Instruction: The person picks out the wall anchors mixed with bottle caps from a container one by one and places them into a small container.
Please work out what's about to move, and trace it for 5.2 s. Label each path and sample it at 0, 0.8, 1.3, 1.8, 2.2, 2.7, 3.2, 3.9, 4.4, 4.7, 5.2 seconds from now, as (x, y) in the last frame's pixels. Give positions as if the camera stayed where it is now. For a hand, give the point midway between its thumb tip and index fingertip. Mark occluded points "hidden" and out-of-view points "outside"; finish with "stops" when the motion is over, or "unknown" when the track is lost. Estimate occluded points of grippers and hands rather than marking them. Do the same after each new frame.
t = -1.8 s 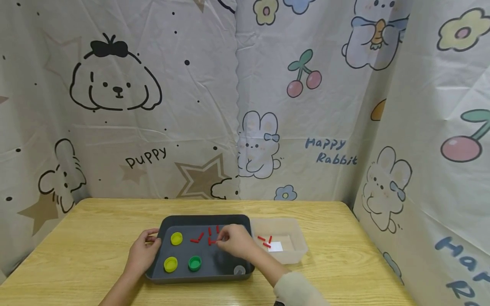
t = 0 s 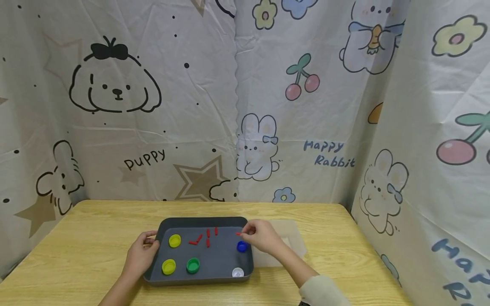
red wall anchor: (239, 234) (255, 233) (263, 236) (269, 236) (271, 237) (270, 238) (270, 244) stops
right hand: (242, 234) (257, 233) (265, 235) (270, 236) (272, 237) (272, 237) (272, 238) (269, 235) (256, 230) (249, 228) (236, 228)

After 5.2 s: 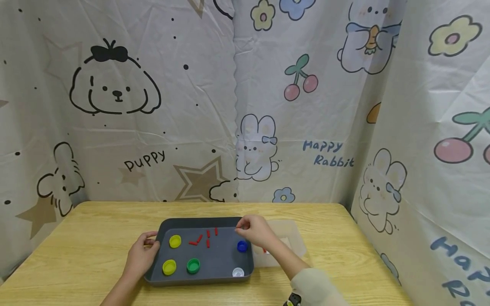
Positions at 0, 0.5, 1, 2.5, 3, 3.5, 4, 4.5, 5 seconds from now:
red wall anchor: (208, 243) (208, 243) (208, 243) (208, 243) (207, 245) (206, 244) (206, 241) (208, 234) (212, 231)
right hand: (236, 228) (228, 230) (220, 235) (209, 243) (208, 243) (210, 243) (209, 240) (212, 235) (216, 231)

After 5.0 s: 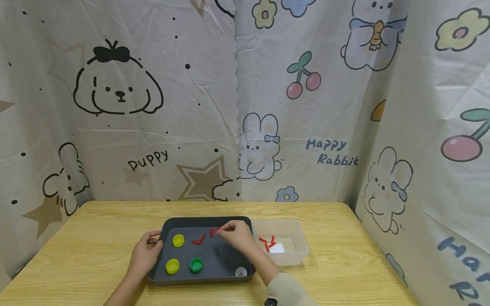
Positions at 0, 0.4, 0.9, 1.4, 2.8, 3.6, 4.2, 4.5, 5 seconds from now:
red wall anchor: (214, 230) (219, 227) (225, 226) (234, 224) (267, 226) (270, 230) (263, 239) stops
right hand: (219, 231) (222, 229) (228, 227) (237, 224) (268, 226) (271, 231) (272, 230) (271, 229) (266, 222)

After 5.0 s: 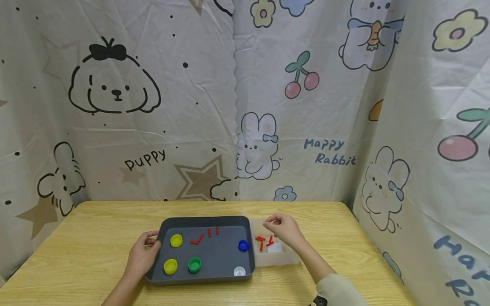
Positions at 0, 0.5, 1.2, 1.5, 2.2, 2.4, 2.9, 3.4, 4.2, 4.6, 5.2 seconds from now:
red wall anchor: (194, 243) (194, 243) (194, 243) (194, 243) (194, 243) (194, 243) (194, 243) (193, 246) (192, 246) (193, 240) (200, 233)
right hand: (264, 222) (247, 221) (223, 226) (212, 229) (202, 239) (200, 241) (198, 242) (197, 243) (197, 244) (197, 240) (204, 233)

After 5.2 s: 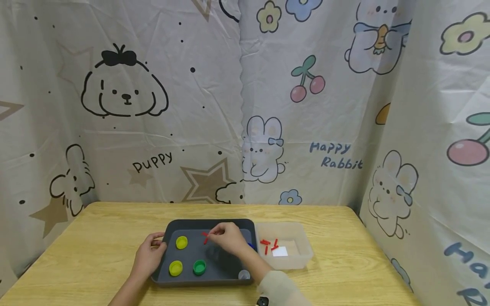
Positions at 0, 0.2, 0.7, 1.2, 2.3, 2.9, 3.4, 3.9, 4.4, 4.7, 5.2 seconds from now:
red wall anchor: (205, 235) (209, 233) (220, 232) (229, 229) (256, 225) (270, 229) (281, 231) (289, 231) (288, 233) (288, 233) (282, 240)
right hand: (210, 235) (213, 234) (223, 232) (233, 230) (258, 226) (272, 230) (283, 231) (291, 232) stops

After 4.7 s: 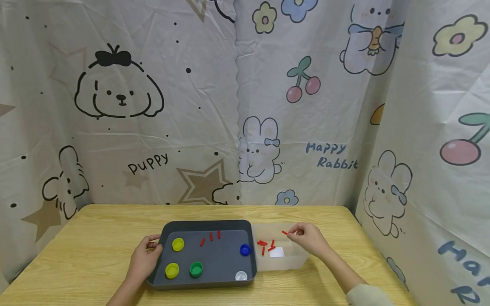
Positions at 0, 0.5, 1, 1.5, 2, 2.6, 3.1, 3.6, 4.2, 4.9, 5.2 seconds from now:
right hand: (287, 234) (286, 231) (275, 226) (254, 223) (235, 224) (221, 228) (219, 231) (219, 232) (219, 233) (218, 232) (215, 231)

